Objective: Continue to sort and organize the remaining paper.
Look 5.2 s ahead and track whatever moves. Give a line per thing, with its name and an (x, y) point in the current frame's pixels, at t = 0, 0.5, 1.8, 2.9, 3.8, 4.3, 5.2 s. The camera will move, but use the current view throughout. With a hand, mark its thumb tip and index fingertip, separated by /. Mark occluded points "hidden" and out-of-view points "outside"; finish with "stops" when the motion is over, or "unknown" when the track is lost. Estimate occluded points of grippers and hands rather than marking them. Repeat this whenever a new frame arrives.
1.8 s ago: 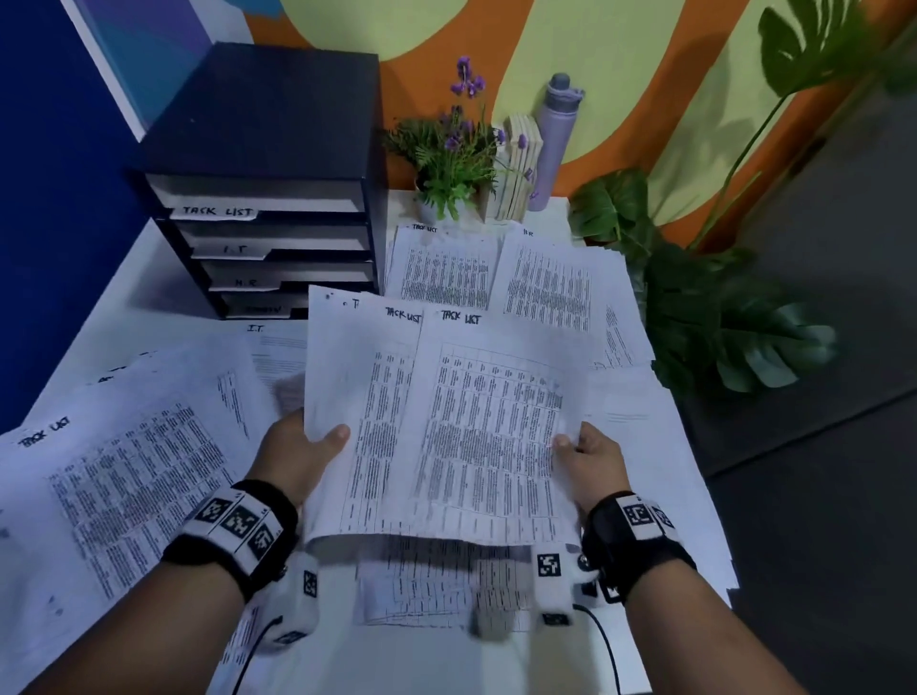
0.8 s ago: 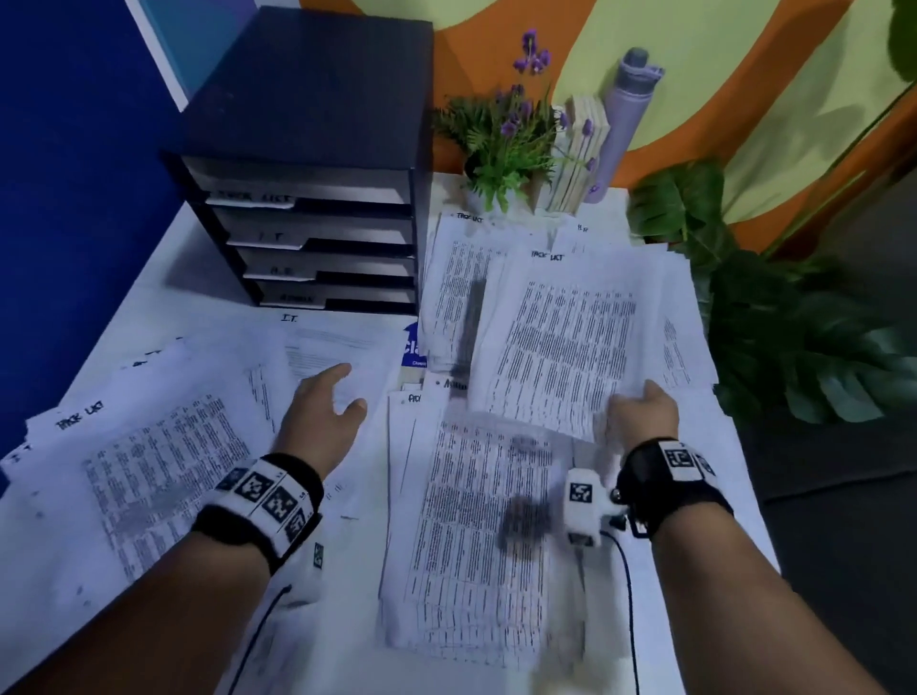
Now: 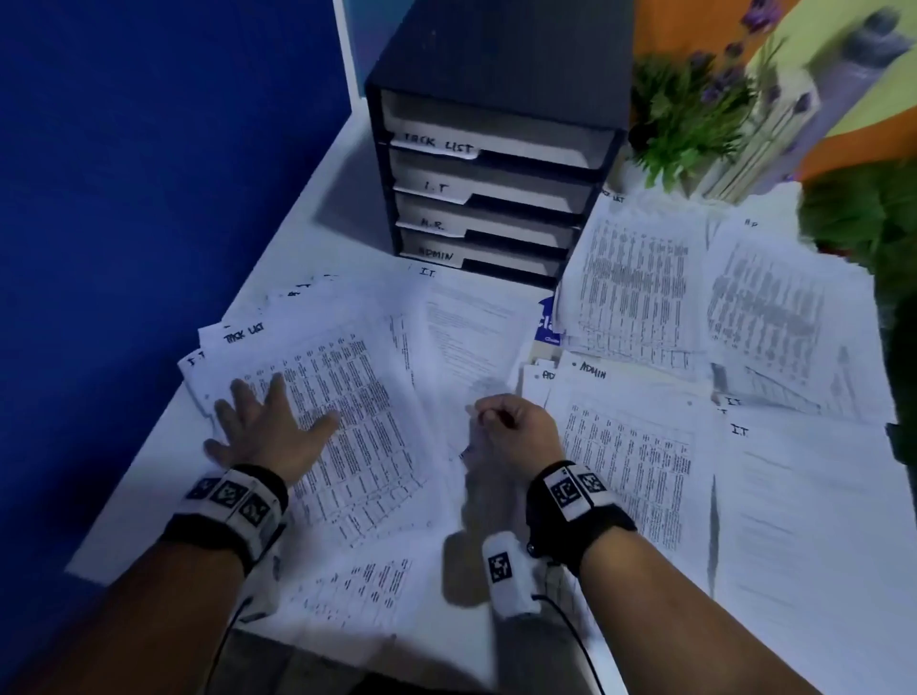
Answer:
Task List printed sheets: (341, 423) (395, 449) (403, 469) (500, 425) (545, 480) (448, 480) (500, 458)
I.T. sheet with printed table: hidden (231, 376) (299, 367) (384, 316) (467, 346) (356, 382) (392, 341)
left hand: (340, 411)/(275, 375) (302, 441)/(270, 396) (277, 400)/(273, 396) (395, 366)/(399, 350) (403, 388)/(379, 363) (375, 413)/(370, 438) (385, 382)/(379, 386)
right hand: (490, 416)/(475, 415) (454, 425)/(470, 434) (472, 409)/(486, 392) (597, 400)/(592, 391) (627, 456)/(626, 442) (529, 445)/(530, 427) (602, 422)/(604, 404)

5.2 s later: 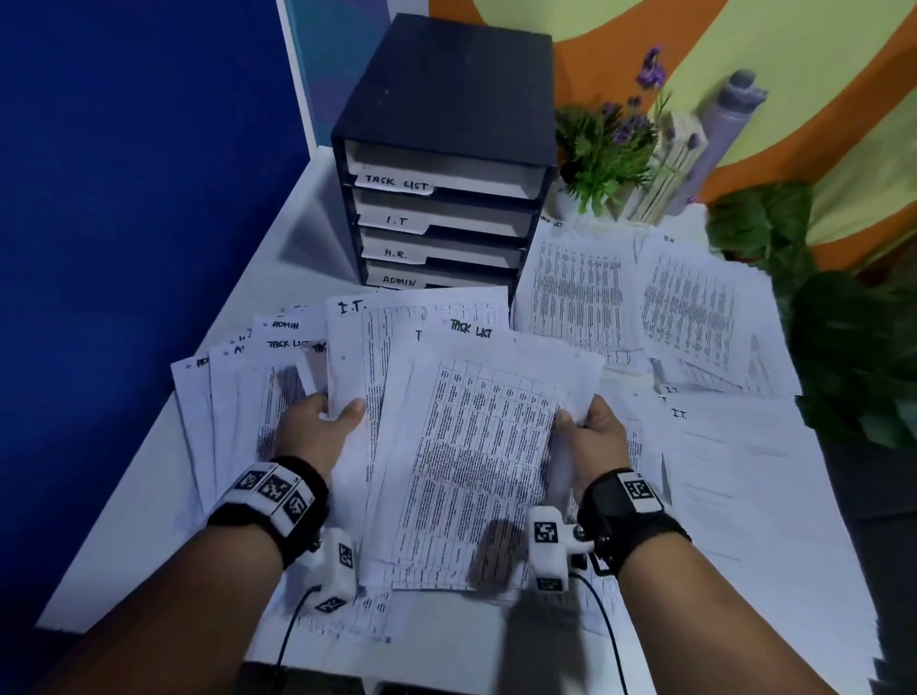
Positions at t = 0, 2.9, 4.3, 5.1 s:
Task List printed sheets: (473, 459) (455, 414) (458, 382) (582, 294)
I.T. sheet with printed table: (365, 358) hidden (560, 446) (731, 513)
left hand: (361, 398)/(355, 402) (374, 382)/(375, 369) (463, 366)/(451, 372) (615, 575)/(625, 491)
right hand: (559, 414)/(559, 397) (560, 450)/(544, 423) (648, 424)/(647, 419) (728, 504)/(737, 447)

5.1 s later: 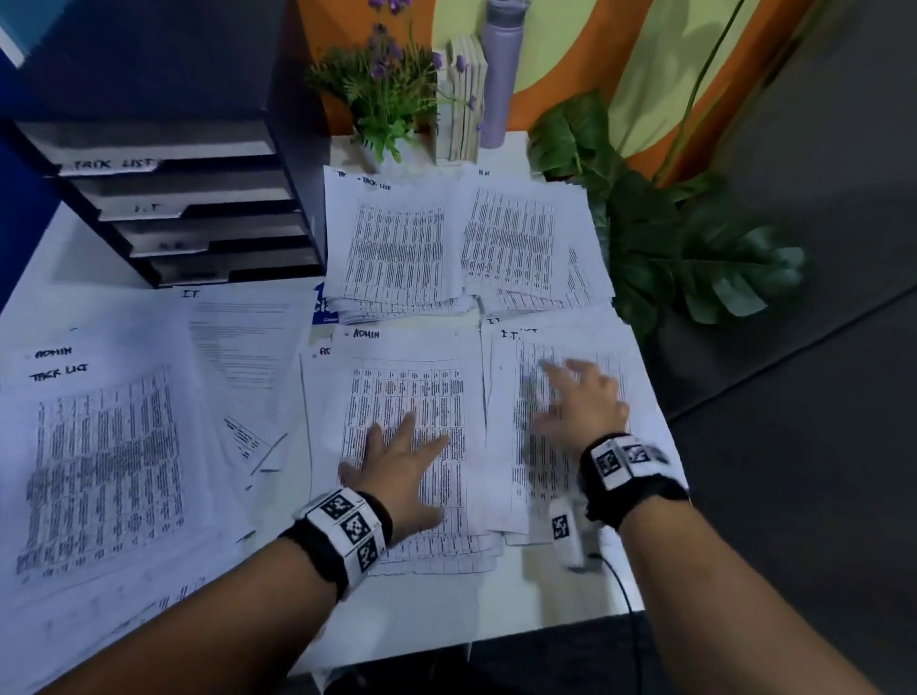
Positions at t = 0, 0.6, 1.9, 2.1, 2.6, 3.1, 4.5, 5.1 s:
I.T. sheet with printed table: (552, 423) (593, 399) stops
single Task List sheet: (103, 466) (103, 466) (244, 478) (265, 481) (246, 385) (320, 326) (431, 334) (463, 394)
Admin printed sheets: (79, 348) (79, 348) (99, 423) (104, 419) (76, 372) (135, 259) (297, 324) (259, 337)
left hand: (443, 513)/(447, 430) (325, 433)/(298, 380) (50, 500)/(45, 489) (53, 486)/(40, 478) (51, 437)/(58, 416) (188, 362)/(186, 330) (308, 362)/(304, 357) (220, 390)/(213, 386)
right hand: (542, 416)/(544, 359) (439, 426)/(432, 386) (277, 421)/(270, 426) (294, 417)/(292, 410) (289, 362)/(273, 362) (379, 309)/(371, 264) (522, 358)/(519, 370) (559, 413)/(550, 416)

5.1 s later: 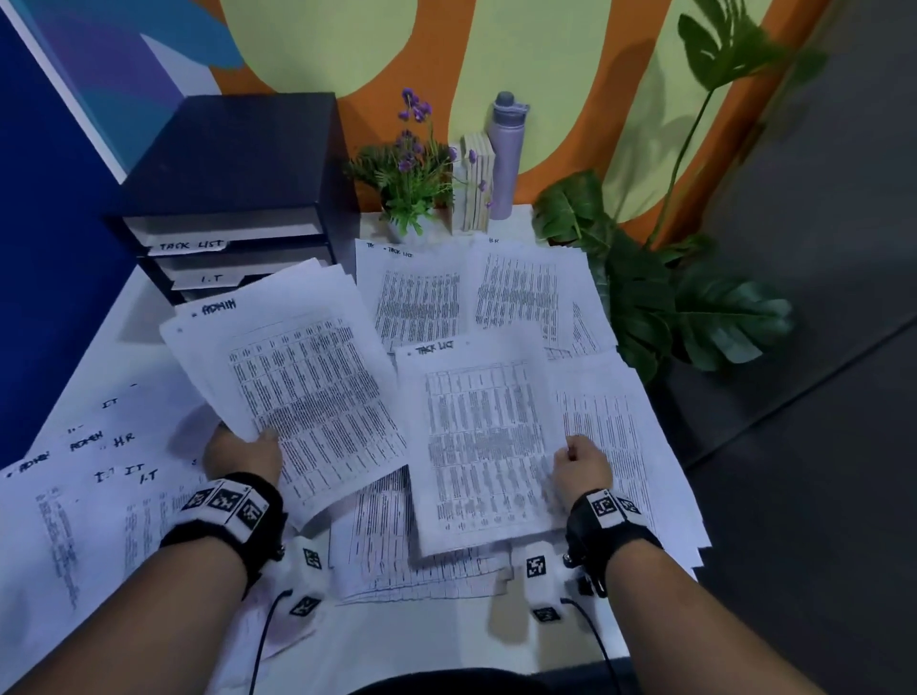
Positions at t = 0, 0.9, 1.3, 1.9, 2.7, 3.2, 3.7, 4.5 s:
single Task List sheet: (480, 437) (553, 356) (463, 341) (415, 301) stops
Admin printed sheets: (298, 387) (263, 388) (271, 398) (309, 411) (451, 444) (555, 405) (575, 385) (419, 463)
I.T. sheet with faint text: hidden hidden hidden (172, 361) (342, 363) (362, 373) (271, 355) (451, 453)
left hand: (267, 433)/(260, 430) (243, 441)/(240, 438) (233, 434)/(229, 428) (256, 427)/(242, 424) (370, 407)/(354, 403) (308, 400)/(305, 410) (248, 416)/(249, 439) (386, 437)/(386, 431)
right hand: (569, 453)/(561, 455) (631, 378)/(623, 347) (523, 350)/(512, 325) (407, 328)/(409, 333) (519, 396)/(520, 409) (625, 389)/(618, 388) (658, 364)/(650, 376) (533, 428)/(528, 394)

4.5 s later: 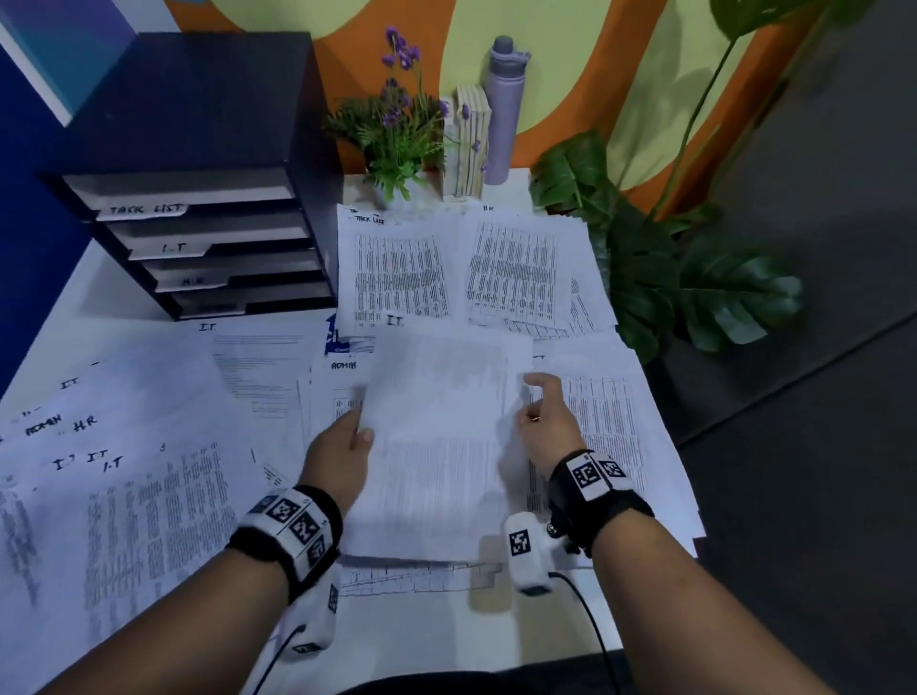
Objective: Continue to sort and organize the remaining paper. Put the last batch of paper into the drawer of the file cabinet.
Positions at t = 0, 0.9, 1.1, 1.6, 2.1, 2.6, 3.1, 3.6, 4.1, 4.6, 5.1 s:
I.T. sheet with faint text: (437, 441) (574, 429) (570, 436) stops
bunch of I.T. printed sheets: (155, 530) (155, 530) (155, 530) (149, 561) (159, 540) (150, 541) (203, 498) (209, 483) (205, 479) (196, 504) (217, 508)
H.R. printed sheet: (122, 416) (122, 416) (122, 416) (122, 416) (138, 386) (126, 398) (83, 406) (68, 397) outside hidden hidden
left hand: (367, 425)/(368, 417) (452, 524)/(443, 444) (398, 475)/(379, 420) (118, 559)/(33, 541) (93, 572)/(72, 543) (128, 541)/(106, 518) (75, 536)/(47, 520) (23, 536)/(26, 540) outside (106, 503)/(119, 503) (117, 509)/(114, 519)
right hand: (525, 415)/(520, 379) (559, 473)/(533, 425) (505, 432)/(497, 396) (269, 473)/(270, 480) (284, 449)/(282, 452) (271, 462)/(275, 466) (312, 440)/(311, 430) (314, 446)/(307, 433) (321, 439)/(310, 431) (315, 457)/(306, 448) (334, 456)/(325, 443)

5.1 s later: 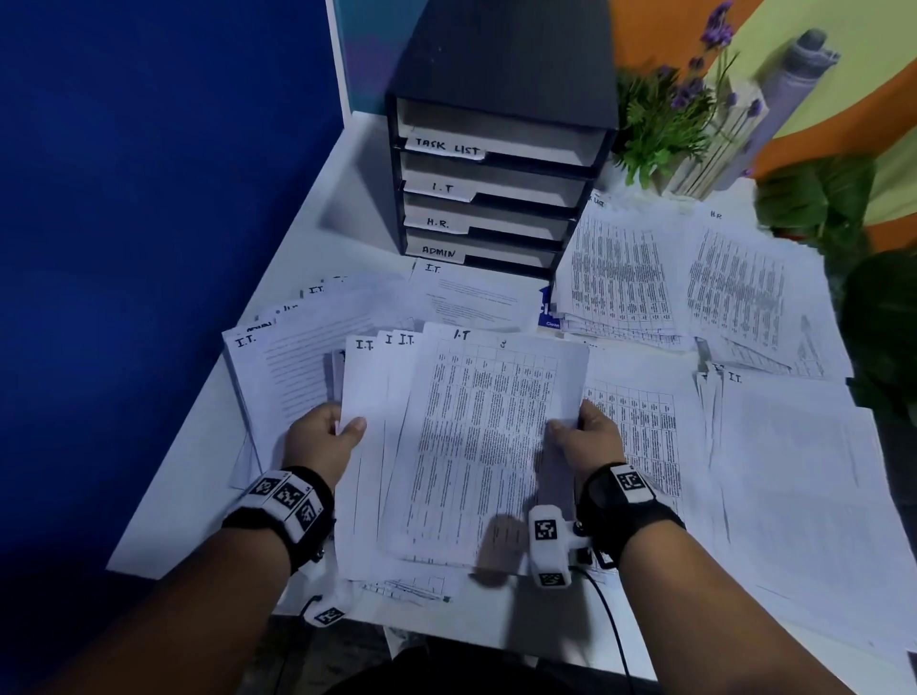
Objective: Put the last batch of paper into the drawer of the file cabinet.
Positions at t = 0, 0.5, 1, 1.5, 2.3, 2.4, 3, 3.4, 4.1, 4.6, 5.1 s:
bunch of I.T. printed sheets: (473, 447) (461, 459) (464, 434) (624, 339) (784, 476) (785, 481) (801, 484) stops
I.T. lined sheet: (287, 375) (287, 375) (287, 375) (287, 375) (287, 375) (287, 375) (287, 375) (287, 375) (427, 437) (451, 433) (474, 410)
H.R. printed sheet: hidden hidden hidden hidden hidden hidden hidden hidden (408, 333) (427, 317) (397, 345)
left hand: (362, 416)/(353, 424) (371, 418)/(346, 388) (408, 404)/(400, 376) (563, 325)/(530, 321) (677, 497)/(667, 424) (675, 528)/(676, 446) (653, 498)/(655, 425) (428, 421)/(391, 378) (374, 469)/(359, 424) (360, 418)/(345, 422) (382, 406)/(384, 388)
right hand: (553, 428)/(550, 414) (548, 422)/(550, 415) (538, 400)/(565, 361) (682, 374)/(737, 328) (877, 485)/(889, 457) (841, 483)/(874, 437) (757, 482)/(741, 441) (592, 446)/(577, 441) (476, 431)/(485, 418) (502, 436)/(502, 422) (561, 418)/(551, 411)

